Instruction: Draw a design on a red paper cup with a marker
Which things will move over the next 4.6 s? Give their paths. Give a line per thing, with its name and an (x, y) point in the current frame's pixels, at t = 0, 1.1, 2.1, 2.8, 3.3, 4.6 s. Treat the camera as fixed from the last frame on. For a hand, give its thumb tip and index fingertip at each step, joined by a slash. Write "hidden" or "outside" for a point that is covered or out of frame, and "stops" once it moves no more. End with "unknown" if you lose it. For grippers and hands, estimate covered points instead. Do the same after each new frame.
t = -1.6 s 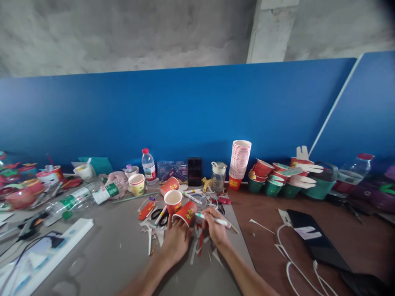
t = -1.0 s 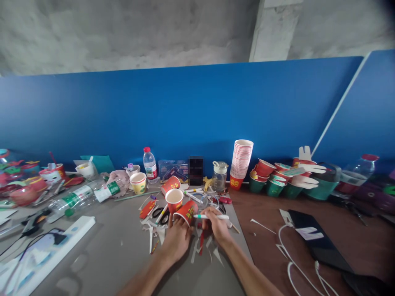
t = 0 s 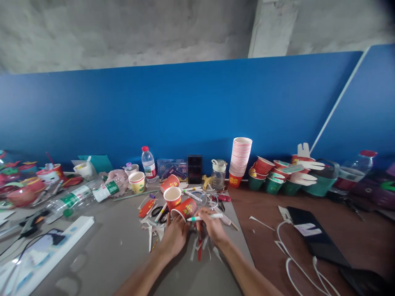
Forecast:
white marker with green tip: (206, 217) (206, 217) (215, 212) (212, 213) (184, 253) hidden
left hand: (188, 223)/(193, 222) (190, 225)/(194, 225) (193, 234)/(196, 223) (192, 235)/(196, 223) (191, 229)/(194, 224) (187, 218)/(192, 210)
right hand: (201, 211)/(200, 218) (200, 209)/(199, 216) (204, 207)/(203, 211) (205, 206)/(204, 200) (168, 245)/(165, 242) unknown

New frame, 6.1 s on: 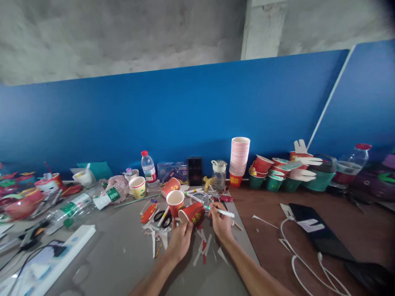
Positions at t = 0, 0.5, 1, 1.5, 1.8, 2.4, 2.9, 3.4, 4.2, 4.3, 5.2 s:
white marker with green tip: (219, 211) (218, 213) (214, 217) (206, 223) (213, 216) (207, 218) (212, 214) (211, 218) (217, 215) stops
left hand: (191, 221)/(196, 217) (191, 222)/(197, 221) (191, 222)/(196, 221) (189, 222)/(195, 227) (190, 222)/(195, 221) (188, 220)/(193, 224) (189, 222)/(195, 221) (190, 222)/(195, 222) (191, 223)/(197, 221) (190, 223)/(196, 221) (193, 230)/(201, 222)
right hand: (210, 206)/(208, 211) (208, 209)/(207, 215) (205, 212)/(203, 218) (199, 216)/(197, 223) (204, 211)/(203, 217) (199, 214)/(196, 217) (203, 211)/(201, 213) (201, 215)/(198, 213) (207, 206)/(202, 210) (210, 205)/(204, 208) (211, 209)/(207, 213)

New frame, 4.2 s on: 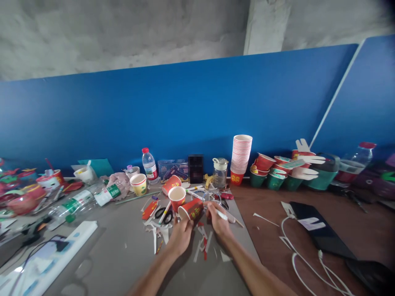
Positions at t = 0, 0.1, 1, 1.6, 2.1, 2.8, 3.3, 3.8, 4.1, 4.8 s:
white marker with green tip: (218, 212) (219, 214) (221, 213) (218, 213) (216, 193) (199, 181) (199, 178) (218, 215) (213, 211) (200, 178)
left hand: (192, 220)/(198, 218) (191, 220)/(197, 218) (194, 227)/(202, 219) (194, 229)/(202, 216) (196, 230)/(202, 218) (201, 232)/(204, 219) (200, 232)/(204, 221) (197, 232)/(202, 221) (196, 233)/(203, 217) (203, 234)/(204, 221)
right hand: (208, 204)/(203, 207) (211, 203)/(205, 206) (212, 207)/(208, 210) (212, 205)/(212, 197) (209, 190)/(210, 181) (201, 181)/(191, 176) (195, 176)/(190, 168) (209, 205)/(209, 194) (206, 202)/(206, 192) (199, 178)/(192, 172)

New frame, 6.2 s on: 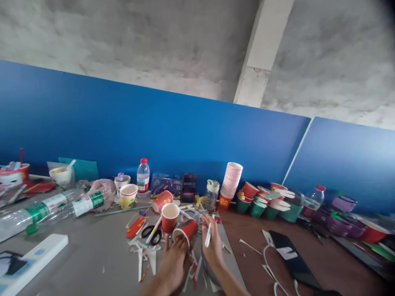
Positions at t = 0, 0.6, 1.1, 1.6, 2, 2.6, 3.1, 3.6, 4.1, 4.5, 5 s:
white marker with green tip: (209, 233) (204, 234) (205, 234) (206, 235) (211, 244) (206, 249) (212, 239) (202, 250) (210, 238) (210, 243) (205, 237)
left hand: (188, 258)/(193, 242) (187, 258)/(194, 240) (185, 237)/(189, 237) (186, 237)/(186, 248) (187, 241)/(186, 255) (185, 241)/(187, 251) (183, 242)/(186, 250) (184, 243)/(187, 248) (184, 242)/(188, 251) stops
right hand: (204, 226)/(205, 216) (200, 229)/(201, 218) (200, 229)/(201, 218) (202, 228)/(203, 217) (205, 233)/(197, 226) (199, 237)/(193, 242) (202, 231)/(197, 230) (198, 236)/(191, 238) (201, 232)/(195, 233) (202, 232)/(196, 234) (197, 232)/(191, 232)

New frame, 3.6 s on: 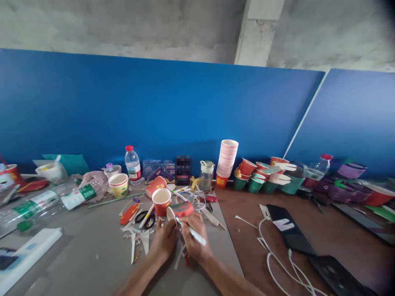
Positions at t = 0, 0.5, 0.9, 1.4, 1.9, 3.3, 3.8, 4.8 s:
white marker with green tip: (193, 233) (202, 221) (201, 225) (196, 220) (198, 223) (200, 222) (204, 220) (197, 225)
right hand: (188, 220)/(182, 222) (192, 215)/(186, 217) (193, 215)/(187, 218) (187, 216)/(182, 216) (188, 218)/(183, 222) (195, 213)/(189, 214) (198, 212)/(192, 212) (191, 217)/(185, 218)

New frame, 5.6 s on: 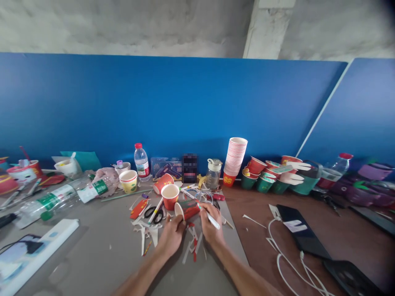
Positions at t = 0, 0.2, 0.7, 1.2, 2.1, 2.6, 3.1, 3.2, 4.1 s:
white marker with green tip: (210, 218) (201, 220) (212, 217) (200, 223) (211, 214) (197, 224) (205, 215) (206, 216) (198, 218)
left hand: (182, 220)/(184, 228) (183, 220)/(186, 226) (183, 220)/(185, 227) (183, 220)/(186, 227) (182, 219)/(185, 219) (181, 217)/(183, 220) (180, 215)/(182, 219) stops
right hand: (200, 210)/(195, 210) (197, 213)/(191, 213) (202, 210)/(196, 211) (197, 213)/(190, 215) (203, 208)/(197, 213) (194, 213)/(187, 219) (197, 209)/(191, 213) (198, 209)/(192, 213) (192, 213)/(186, 219)

